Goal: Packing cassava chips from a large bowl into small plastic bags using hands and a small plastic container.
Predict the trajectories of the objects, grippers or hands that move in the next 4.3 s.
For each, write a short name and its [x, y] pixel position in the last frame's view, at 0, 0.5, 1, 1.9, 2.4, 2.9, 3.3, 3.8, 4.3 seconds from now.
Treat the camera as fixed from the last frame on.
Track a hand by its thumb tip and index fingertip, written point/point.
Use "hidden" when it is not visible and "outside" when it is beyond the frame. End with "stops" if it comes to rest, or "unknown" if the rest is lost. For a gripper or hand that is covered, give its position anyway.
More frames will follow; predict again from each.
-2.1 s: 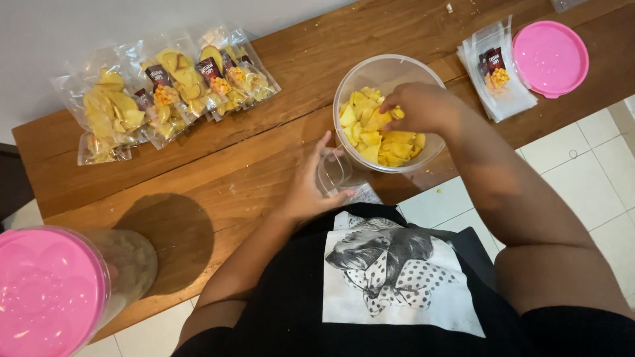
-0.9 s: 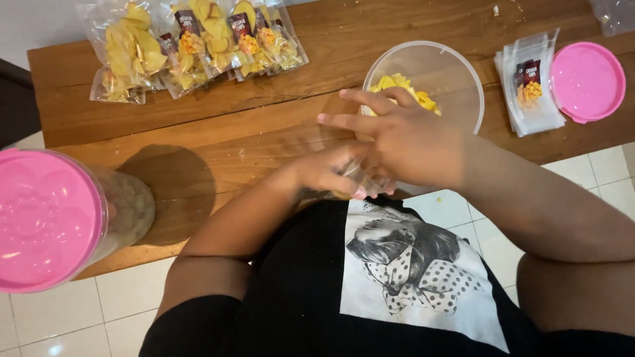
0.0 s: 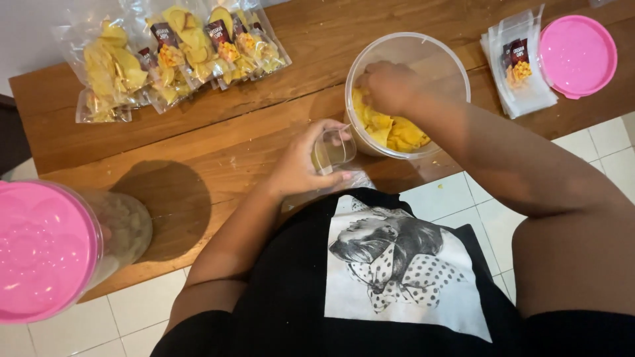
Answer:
clear plastic chip bag: [333, 152] [313, 168] [324, 189] [317, 175] [319, 170] [334, 181] [333, 184] [331, 184] [309, 159]
yellow cassava chip: hidden hidden hidden hidden [399, 69] [339, 166] hidden hidden hidden
left hand: [349, 177]/[344, 130] [320, 173]/[346, 133] [331, 192]/[370, 179] [303, 180]/[354, 147] [320, 176]/[355, 140] [339, 185]/[379, 163] [336, 182]/[368, 168] [338, 170]/[370, 149] [322, 168]/[336, 124]
right hand: [366, 100]/[358, 87] [358, 106]/[360, 110] [342, 178]/[344, 172] [380, 103]/[383, 85] [409, 54]/[401, 49] [347, 153]/[357, 146] [363, 168]/[364, 172] [352, 200]/[344, 165] [389, 87]/[389, 79]

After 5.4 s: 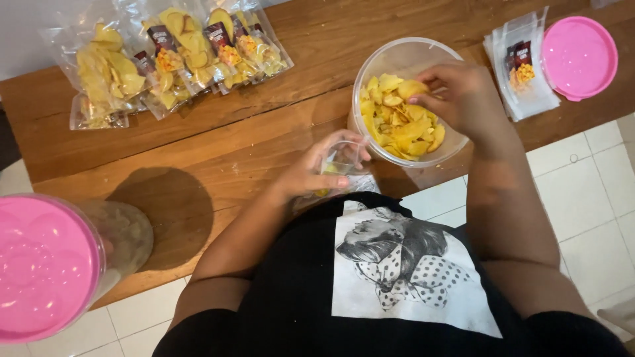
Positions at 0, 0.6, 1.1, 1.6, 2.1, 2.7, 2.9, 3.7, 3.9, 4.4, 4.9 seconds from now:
clear plastic chip bag: [337, 167] [347, 172] [347, 176] [346, 178] [348, 178] [348, 179] [348, 183] [348, 183] [350, 182] stops
yellow cassava chip: [412, 90] [359, 162] [347, 174] hidden hidden hidden hidden hidden hidden hidden hidden
yellow cassava chip: hidden hidden hidden hidden [404, 136] [369, 165] [353, 175] hidden hidden hidden hidden
left hand: [348, 185]/[363, 140] [362, 207]/[372, 151] [360, 212]/[372, 158] [354, 209]/[368, 157] [356, 209]/[370, 159] [354, 203]/[377, 158] [358, 205]/[382, 163] [355, 203]/[374, 163] [356, 203]/[376, 163] [356, 205]/[376, 165] [359, 201]/[378, 160]
right hand: [410, 101]/[415, 81] [357, 173]/[362, 154] [353, 176]/[357, 169] [418, 135]/[420, 113] [415, 127]/[417, 127] [392, 158]/[399, 155] [367, 164]/[373, 164] [411, 127]/[404, 116] [415, 139]/[420, 124] [393, 141]/[399, 132] [409, 119]/[406, 104]

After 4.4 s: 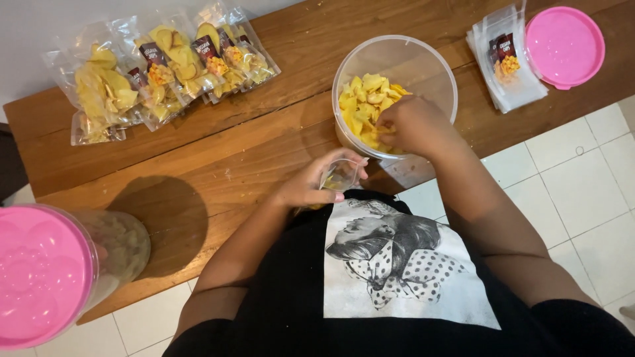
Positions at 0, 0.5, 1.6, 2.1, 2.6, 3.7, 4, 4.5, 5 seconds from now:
clear plastic chip bag: [337, 178] [340, 177] [341, 175] [341, 176] [340, 177] [370, 174] [374, 185] [364, 172] [364, 172]
yellow cassava chip: hidden hidden [388, 136] [398, 129] [399, 102] [386, 149] hidden hidden hidden
left hand: [343, 201]/[361, 161] [346, 197]/[363, 156] [348, 196]/[364, 155] [348, 196]/[364, 155] [349, 197]/[365, 154] [388, 174]/[391, 129] [398, 173]/[395, 134] [389, 185]/[374, 144] [387, 180]/[372, 142]
right hand: [380, 138]/[386, 129] [393, 115]/[389, 101] [395, 147]/[393, 133] [407, 138]/[399, 121] [397, 107]/[398, 98] [430, 169]/[387, 145] [419, 195]/[397, 171] [395, 149]/[359, 118] [381, 127]/[377, 122]

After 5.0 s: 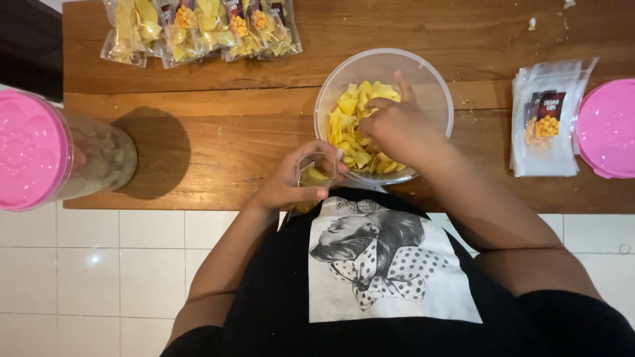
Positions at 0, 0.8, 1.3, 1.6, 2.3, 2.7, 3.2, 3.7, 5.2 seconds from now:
clear plastic chip bag: [313, 178] [313, 179] [312, 178] [311, 178] [332, 174] [331, 165] [334, 171] [338, 176] [345, 158]
yellow cassava chip: hidden hidden hidden [384, 117] [340, 157] [340, 139] hidden hidden hidden
left hand: [327, 195]/[337, 152] [330, 190]/[338, 148] [329, 189]/[338, 147] [327, 191]/[337, 148] [341, 179]/[378, 118] [330, 148]/[378, 114] [327, 137]/[382, 117] [334, 149]/[386, 128] [341, 118]/[341, 129]
right hand: [373, 140]/[370, 134] [387, 149]/[381, 133] [388, 134]/[380, 129] [383, 132]/[382, 109] [340, 156]/[337, 138] [364, 154]/[324, 117] [383, 177]/[350, 146] [384, 170]/[359, 153] [364, 120]/[375, 123]

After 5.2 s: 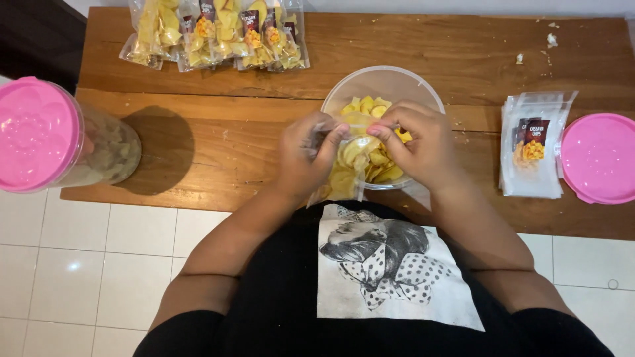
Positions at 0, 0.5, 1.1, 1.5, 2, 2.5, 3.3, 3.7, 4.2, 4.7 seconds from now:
clear plastic chip bag: [347, 162] [362, 163] [359, 176] [361, 175] [358, 159] [342, 153] [253, 155] [220, 124] [195, 48] [201, 16]
left hand: [346, 124]/[345, 135] [353, 125]/[349, 132] [363, 137]/[361, 135] [366, 133]/[367, 130] [354, 141]/[345, 116] [332, 194]/[329, 139] [255, 195]/[266, 144] [220, 126]/[247, 141] [200, 92]/[198, 86] [200, 53]/[187, 44]
right hand: [367, 127]/[377, 131] [377, 123]/[384, 126] [369, 135]/[370, 135] [370, 134]/[373, 136] [384, 127]/[395, 134] [369, 134]/[370, 128] [277, 104]/[299, 104] [233, 147]/[235, 122] [192, 57]/[209, 52] [224, 28]/[224, 3]

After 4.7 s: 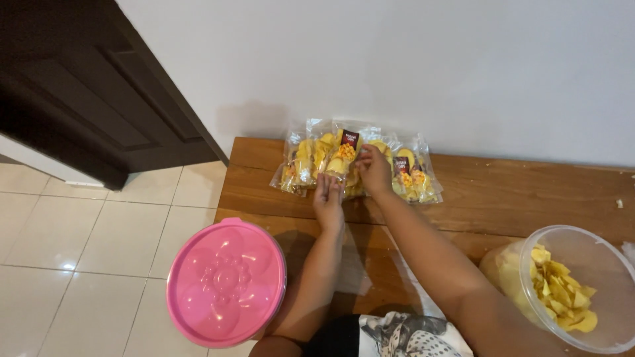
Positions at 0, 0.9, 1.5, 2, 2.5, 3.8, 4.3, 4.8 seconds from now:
clear plastic chip bag: [342, 157] [326, 148] stops
left hand: [336, 185]/[319, 175] [509, 274]/[514, 238] [546, 297]/[542, 270] [536, 291]/[532, 268] [618, 327]/[589, 240] outside outside outside
right hand: [357, 165]/[362, 148] [520, 265]/[534, 241] [625, 286]/outside [605, 275]/outside outside outside outside outside

